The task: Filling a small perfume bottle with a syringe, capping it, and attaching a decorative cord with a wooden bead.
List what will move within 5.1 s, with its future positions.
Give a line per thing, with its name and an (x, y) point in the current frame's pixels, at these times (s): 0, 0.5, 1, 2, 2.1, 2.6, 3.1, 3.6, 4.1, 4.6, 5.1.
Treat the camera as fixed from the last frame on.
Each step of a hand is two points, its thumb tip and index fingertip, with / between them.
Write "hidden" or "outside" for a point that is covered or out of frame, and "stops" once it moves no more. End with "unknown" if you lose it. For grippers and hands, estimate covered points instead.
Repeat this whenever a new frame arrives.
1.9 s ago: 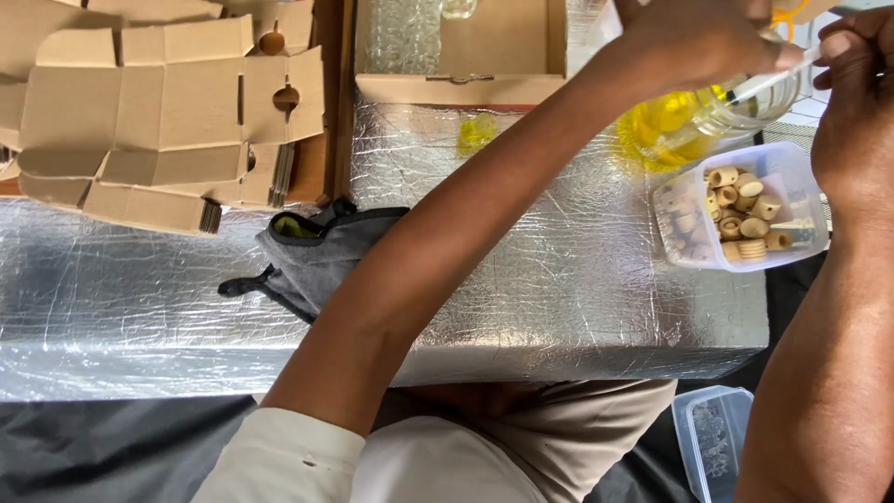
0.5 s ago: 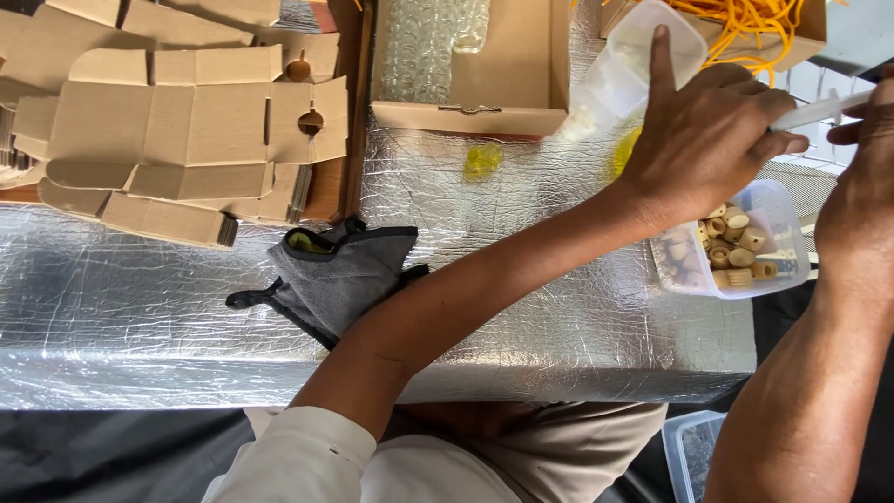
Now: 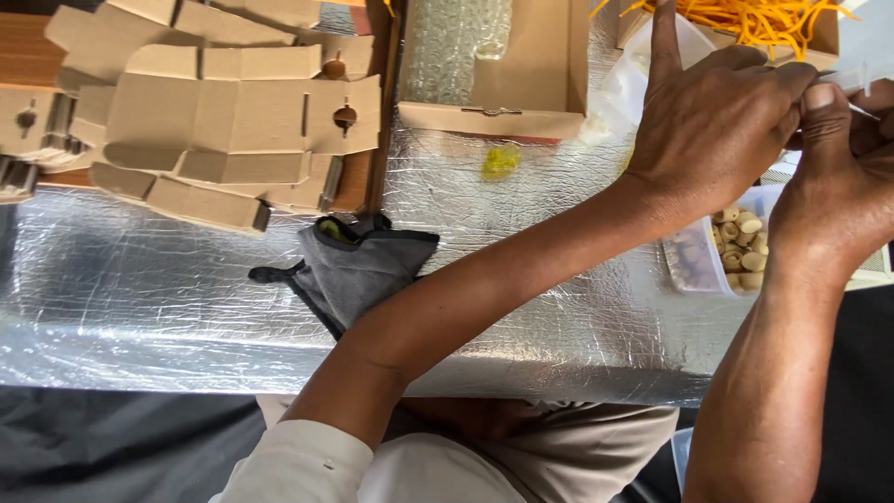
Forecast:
clear plastic syringe: (847, 87) (681, 74) (580, 119) (574, 133) (573, 133) (565, 134) (560, 136) stops
small glass perfume bottle: (500, 162) (499, 161) (498, 160) (518, 182) stops
left hand: (794, 99)/(788, 109) (541, 152)/(514, 125) (511, 175)/(507, 153) (531, 197)/(528, 187) (531, 198)/(528, 186) (532, 198)/(529, 188) (532, 197)/(526, 190) (529, 197)/(513, 202) stops
right hand: (828, 87)/(846, 103) (674, 70)/(772, 11) (577, 117)/(622, 76) (567, 132)/(618, 88) (564, 132)/(615, 88) (559, 136)/(607, 89) (551, 137)/(595, 86) (551, 136)/(592, 90) stops

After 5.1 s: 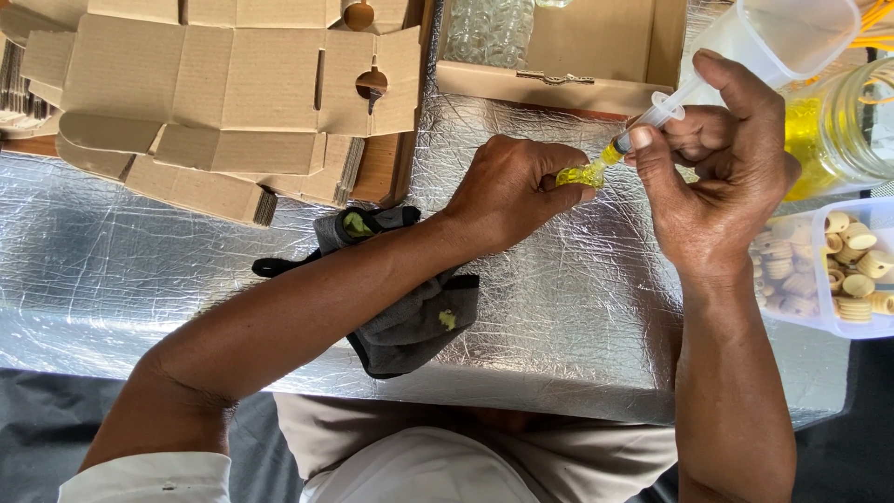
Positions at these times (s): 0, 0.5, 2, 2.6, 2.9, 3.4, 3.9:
left hand: (595, 191)/(567, 200) (596, 191)/(560, 200) (595, 191)/(567, 203) (597, 186)/(587, 187) (597, 189)/(597, 172) (596, 189)/(593, 181) (597, 190)/(589, 183)
right hand: (643, 118)/(707, 65) (642, 119)/(704, 65) (642, 120)/(699, 72) (639, 137)/(696, 88) stops

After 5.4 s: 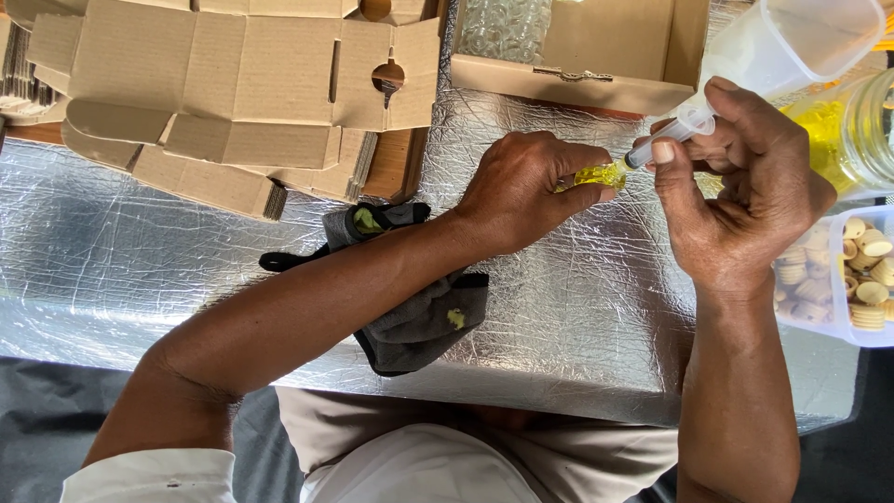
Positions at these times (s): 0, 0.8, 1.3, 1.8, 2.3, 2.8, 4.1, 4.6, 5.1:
clear plastic syringe: (673, 131) (673, 131) (673, 131) (674, 131) (671, 133) (718, 112) hidden hidden hidden
left hand: (614, 191)/(605, 187) (616, 190)/(594, 194) (613, 193)/(613, 177) (616, 191)/(605, 190) (614, 187)/(615, 170) (599, 185)/(607, 150) (605, 180)/(605, 147) (608, 180)/(606, 144) (597, 180)/(607, 152)
right hand: (666, 134)/(719, 96) (665, 136)/(716, 96) (666, 134)/(718, 95) (666, 137)/(715, 101) (661, 142)/(718, 99) (724, 116)/(789, 80) outside (734, 91)/(704, 92) (723, 89)/(699, 82)

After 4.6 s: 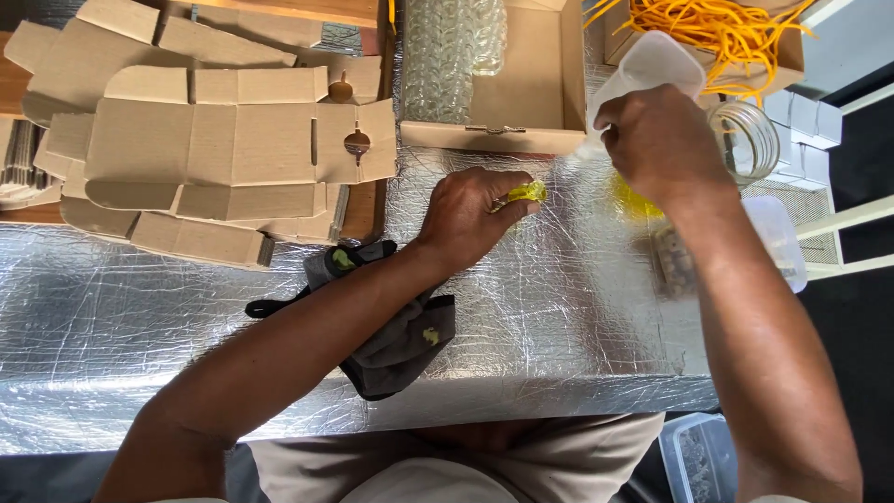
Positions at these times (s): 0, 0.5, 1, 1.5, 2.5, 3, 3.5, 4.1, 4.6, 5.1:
small glass perfume bottle: (525, 193) (526, 195) (529, 193) (524, 191) (525, 192) (527, 193) (523, 186) (517, 179) stops
left hand: (536, 203)/(530, 177) (528, 205)/(531, 183) (539, 203)/(535, 176) (535, 201)/(523, 201) (531, 200)/(524, 194) (531, 203)/(535, 184) (528, 195)/(519, 196) (528, 186)/(523, 182) (526, 183)/(528, 173) (525, 184)/(521, 182)
right hand: (614, 130)/(595, 132) (608, 129)/(591, 125) (576, 143)/(574, 139) (554, 165)/(550, 157) (539, 179)/(540, 168) (533, 184)/(526, 171) (542, 175)/(527, 161) (507, 190)/(516, 149) (510, 189)/(528, 149) (511, 186)/(517, 149)

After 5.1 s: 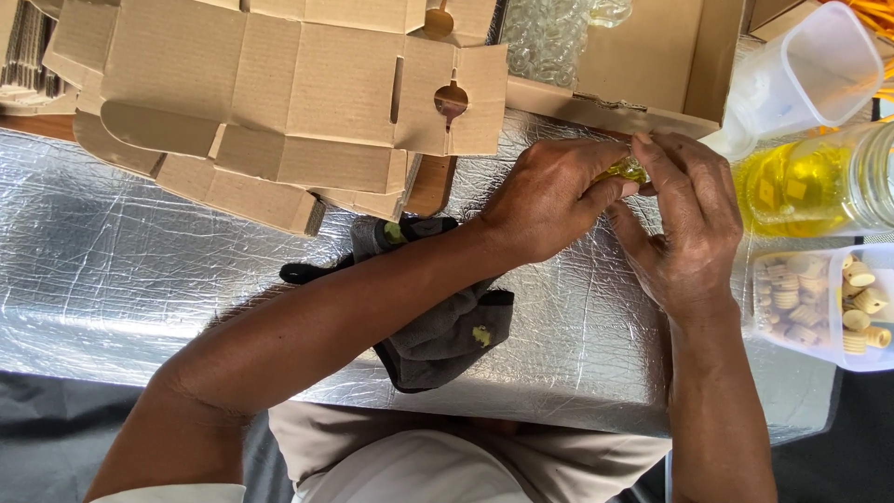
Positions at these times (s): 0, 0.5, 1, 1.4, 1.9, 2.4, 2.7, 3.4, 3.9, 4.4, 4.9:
small glass perfume bottle: (627, 170) (627, 183) (637, 181) (700, 170) (722, 164) (733, 167) (687, 192) (647, 195) (620, 174) (624, 192) hidden
gray and green cloth: (437, 328) (437, 328) (437, 328) (437, 328) (474, 276) (541, 164) (539, 204) (588, 221) (584, 214) (588, 222) (635, 213)
tiny translucent bottle stopper: hidden hidden hidden (728, 162) (757, 154) hidden hidden hidden (628, 166) (630, 188) hidden
left hand: (632, 184)/(626, 179) (629, 194)/(638, 179) (641, 193)/(659, 154) (579, 292)/(608, 245) (513, 343)/(551, 286) (596, 230)/(597, 170) (567, 210)/(535, 213) (648, 158)/(641, 179) (656, 135)/(619, 181) (638, 159)/(604, 175) (671, 227)/(672, 159)
right hand: (618, 186)/(640, 140) (611, 192)/(642, 160) (630, 191)/(657, 143) (673, 174)/(733, 141) (688, 172)/(775, 133) (702, 178)/(783, 133) (660, 208)/(734, 157) (621, 196)/(678, 132) (631, 190)/(643, 168) (596, 218)/(626, 184) (665, 162)/(669, 160)

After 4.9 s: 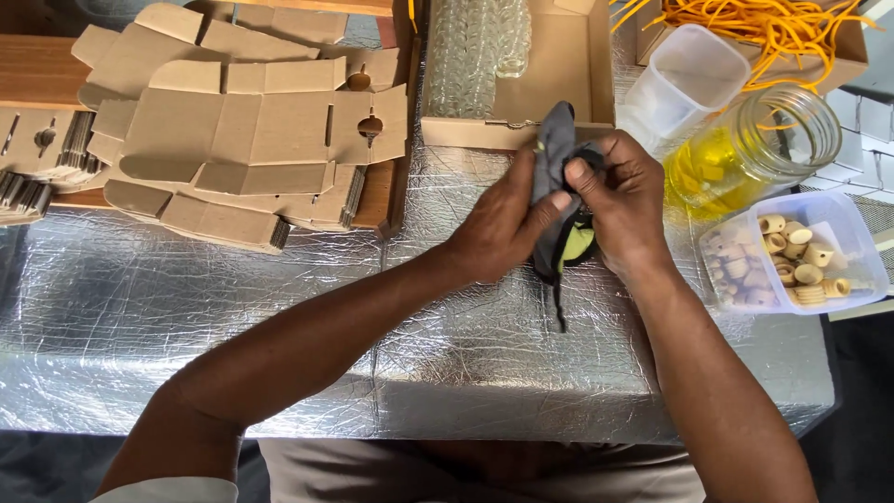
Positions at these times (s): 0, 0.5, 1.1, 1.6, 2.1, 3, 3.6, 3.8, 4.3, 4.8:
small glass perfume bottle: hidden hidden hidden hidden hidden (592, 141) (557, 165) (555, 163) (542, 150) (546, 165)
gray and green cloth: (560, 203) (525, 208) (526, 194) (545, 202) (517, 205) (535, 235) (534, 249) (536, 250) (535, 246) (535, 238)
tiny translucent bottle stopper: hidden hidden hidden hidden hidden (622, 132) (567, 140) (562, 136) (554, 127) (565, 146)
left hand: (575, 197)/(566, 147) (533, 141)/(530, 173) (534, 138)/(527, 161) (564, 158)/(563, 148) (531, 144)/(530, 179) (565, 182)/(532, 206) (567, 192)/(561, 129) (567, 185)/(556, 128) (556, 168)/(546, 105) (561, 183)/(557, 133)
right hand: (573, 156)/(579, 157) (533, 193)/(544, 164) (532, 192)/(547, 165) (567, 163)/(577, 166) (541, 185)/(544, 151) (587, 150)/(596, 133) (560, 177)/(576, 148) (591, 159)/(579, 144) (565, 157)/(581, 156) (595, 152)/(593, 144)

